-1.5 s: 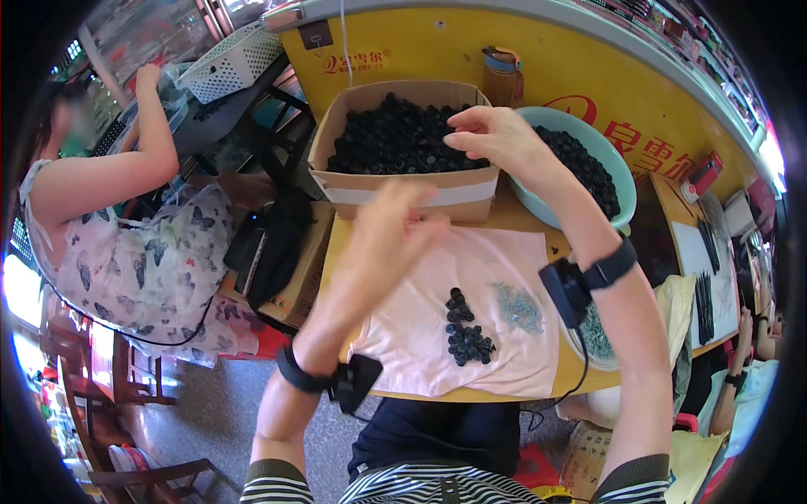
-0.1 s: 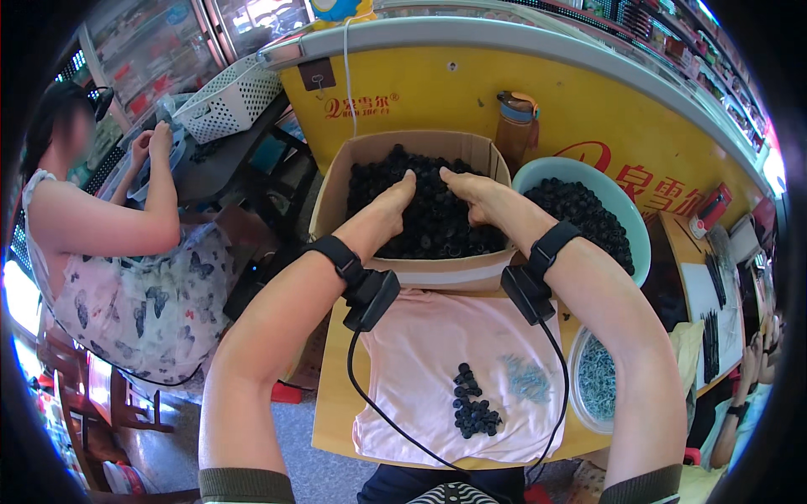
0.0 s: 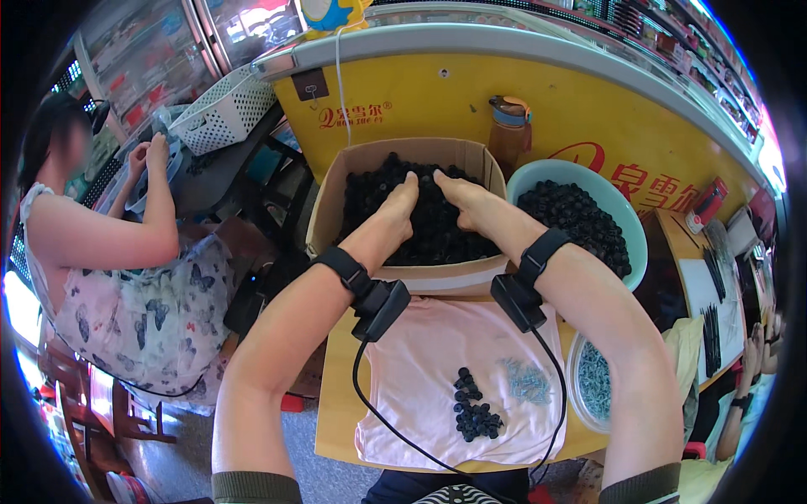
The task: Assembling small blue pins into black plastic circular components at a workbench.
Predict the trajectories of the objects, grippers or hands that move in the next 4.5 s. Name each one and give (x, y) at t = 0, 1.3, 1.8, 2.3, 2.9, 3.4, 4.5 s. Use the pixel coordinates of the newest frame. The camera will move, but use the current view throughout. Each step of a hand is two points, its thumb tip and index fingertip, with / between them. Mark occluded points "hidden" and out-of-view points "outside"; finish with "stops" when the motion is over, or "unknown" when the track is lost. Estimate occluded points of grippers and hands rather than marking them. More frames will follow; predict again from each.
large handful of black plastic parts: (427, 205) (449, 331) (430, 364) (436, 369) (445, 379) (443, 370) (443, 370)
left hand: (410, 172)/(417, 185) (456, 300)/(455, 304) (426, 346)/(427, 332) (417, 346)/(428, 332) (420, 352)/(425, 331) (403, 355)/(414, 334) (394, 362)/(411, 343)
right hand: (431, 166)/(443, 183) (476, 306)/(463, 303) (441, 341)/(435, 329) (446, 351)/(440, 322) (462, 363)/(441, 333) (477, 320)/(469, 303) (429, 195)/(429, 170)

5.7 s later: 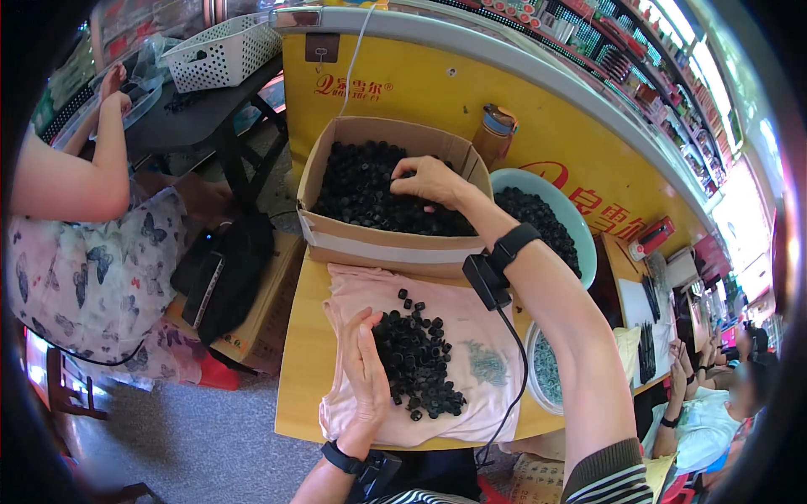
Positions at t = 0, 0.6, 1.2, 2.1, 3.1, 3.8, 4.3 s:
small handful of black plastic parts: (414, 189) (417, 293) (396, 338) hidden hidden hidden hidden
left hand: (363, 327)/(376, 319) (358, 320)/(371, 301) (367, 349)/(378, 321) (375, 344)/(379, 321) (485, 353)/(492, 333) (394, 322)/(379, 294) (348, 342)/(351, 311)
right hand: (393, 192)/(395, 184) (392, 304)/(392, 296) (386, 367)/(376, 342) (417, 368)/(390, 354) (552, 458)/(542, 442) (524, 414)/(521, 405) (474, 421)/(475, 411)

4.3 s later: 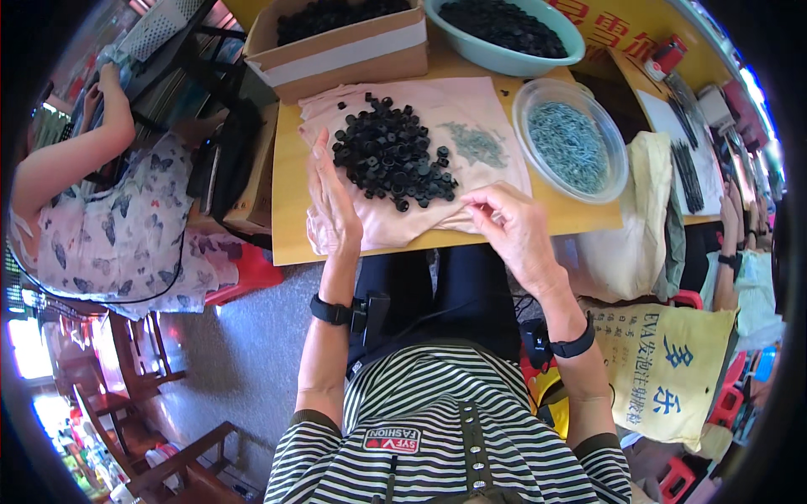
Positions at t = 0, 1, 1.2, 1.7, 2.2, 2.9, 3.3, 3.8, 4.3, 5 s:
black plastic disc with hole: hidden (454, 192) (454, 193) (472, 202) (477, 219) (490, 210) (482, 208) (513, 205) (495, 215) (479, 215)
small blue pin: hidden hidden hidden hidden hidden hidden hidden (470, 194) (475, 209) (467, 223)
left hand: (312, 150)/(321, 131) (443, 229)/(447, 214) (444, 230)/(448, 216) (455, 216)/(455, 209) (468, 220)/(472, 221) (452, 183)/(451, 175) (454, 179)/(452, 174) (469, 202)/(466, 190) (466, 219)/(467, 208) (456, 234)/(456, 216)
right hand: (473, 214)/(469, 199) (467, 201)/(465, 183) (465, 201)/(464, 183) (477, 214)/(478, 191) (487, 227)/(484, 203) (496, 220)/(496, 206) (493, 218)/(488, 203) (523, 208)/(508, 194) (506, 220)/(493, 210) (490, 217)/(478, 211)

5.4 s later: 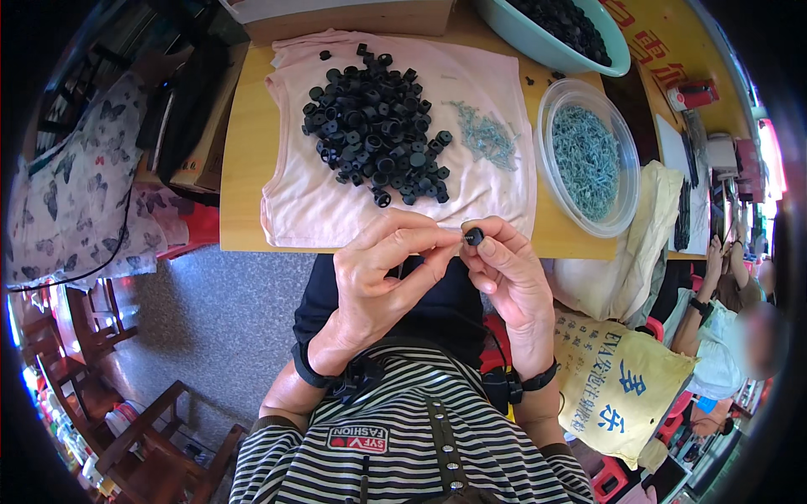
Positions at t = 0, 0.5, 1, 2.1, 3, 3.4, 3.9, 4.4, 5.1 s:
black plastic disc with hole: (474, 237) (469, 240) (517, 218) (516, 225) (505, 225) (506, 224) (531, 231) (563, 236) (528, 245)
small blue pin: (463, 238) (463, 241) (507, 218) (509, 224) (497, 225) (497, 226) (525, 234) (556, 234) (519, 244)
black plastic round cap: hidden hidden hidden (471, 196) (472, 203) (477, 219) (492, 223) (505, 231) (500, 238)
left hand: (444, 253)/(452, 233) (449, 255)/(457, 234) (442, 157)/(438, 134) (466, 206)/(478, 186) (466, 215)/(474, 192) (471, 234)/(475, 204) (482, 234)/(485, 208) (494, 243)/(499, 215) (487, 254)/(488, 224)
right hand: (487, 242)/(472, 225) (481, 249)/(468, 231) (527, 225)/(517, 207) (525, 234)/(518, 220) (514, 233)/(507, 216) (518, 233)/(510, 216) (542, 237)/(529, 217) (577, 244)/(558, 225) (527, 264)/(540, 236)

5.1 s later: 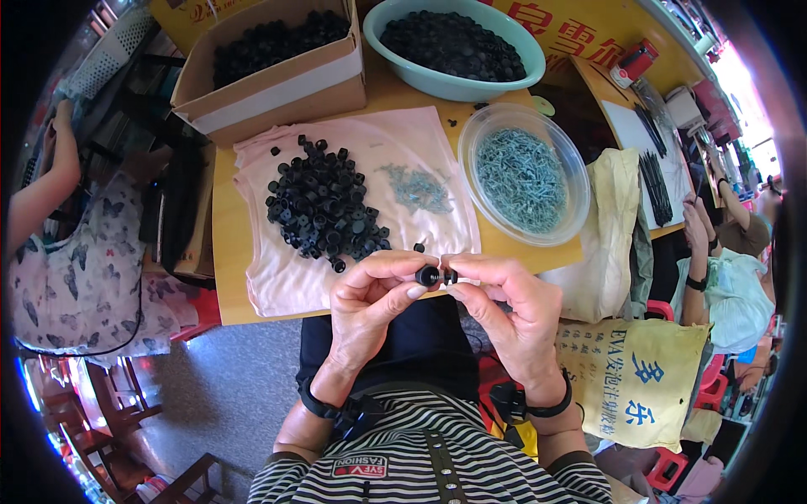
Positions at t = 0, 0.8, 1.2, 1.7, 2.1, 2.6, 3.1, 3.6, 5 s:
black plastic disc with hole: (450, 276) (447, 271) (445, 273) (444, 265) (438, 261) (424, 241) (422, 242) hidden hidden
black plastic round cap: (427, 276) (434, 273) (438, 274) (439, 266) (434, 262) (420, 242) (420, 243) hidden hidden
black plastic disc with hole: (419, 247) (419, 247) (419, 247) (419, 247) (419, 247) (419, 247) (419, 247) (419, 247) (456, 258)
left hand: (419, 293)/(414, 267) (428, 294)/(422, 268) (430, 292)/(429, 272) (433, 286)/(429, 265) (426, 279)/(421, 260) (410, 256)/(409, 240) (403, 253)/(411, 239) (298, 255)/(330, 247) (426, 230)/(430, 219)
right hand: (455, 293)/(460, 265) (453, 285)/(458, 262) (462, 282)/(456, 258) (449, 283)/(450, 248) (444, 274)/(442, 243) (430, 258)/(428, 226) (428, 257)/(430, 232) (469, 52)/(483, 47) (459, 272)/(462, 258)

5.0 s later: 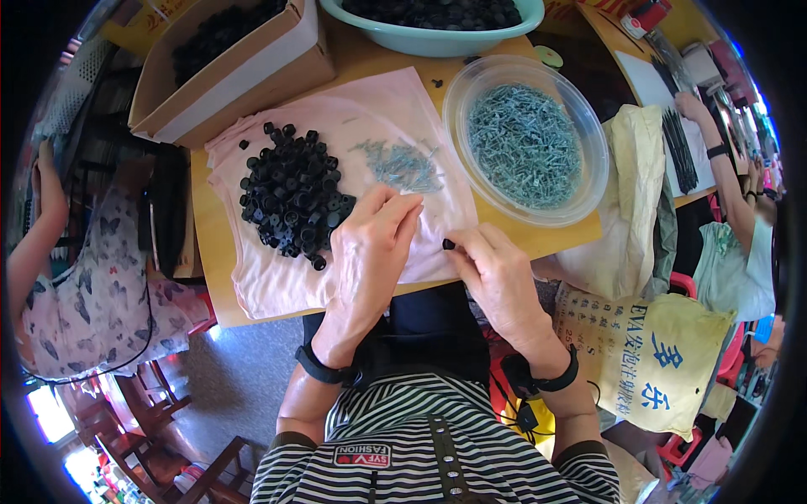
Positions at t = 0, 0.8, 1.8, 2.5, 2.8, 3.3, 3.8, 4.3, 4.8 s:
black plastic disc with hole: (449, 244) (448, 245) (417, 268) (423, 245) (430, 243) (425, 252) (425, 296) (398, 342) (384, 252)
small blue pin: (421, 199) (418, 204) (410, 264) (419, 246) (424, 245) (422, 252) (425, 284) (403, 320) hidden
black plastic round cap: hidden hidden hidden hidden (349, 202) (390, 229) (398, 281) (397, 313) (386, 251)
left hand: (413, 213)/(416, 200) (413, 211)/(411, 202) (400, 276)/(394, 262) (354, 222)/(345, 210) (355, 209)/(342, 197) (391, 247)/(378, 223) (399, 299)/(394, 267) (394, 330)/(390, 298) (378, 269)/(374, 240)
right hand: (456, 256)/(457, 242) (453, 257)/(452, 240) (438, 269)/(426, 258) (436, 254)/(430, 239) (441, 252)/(436, 236) (442, 261)/(434, 239) (450, 297)/(437, 270) (422, 335)/(414, 305) (415, 254)/(403, 229)

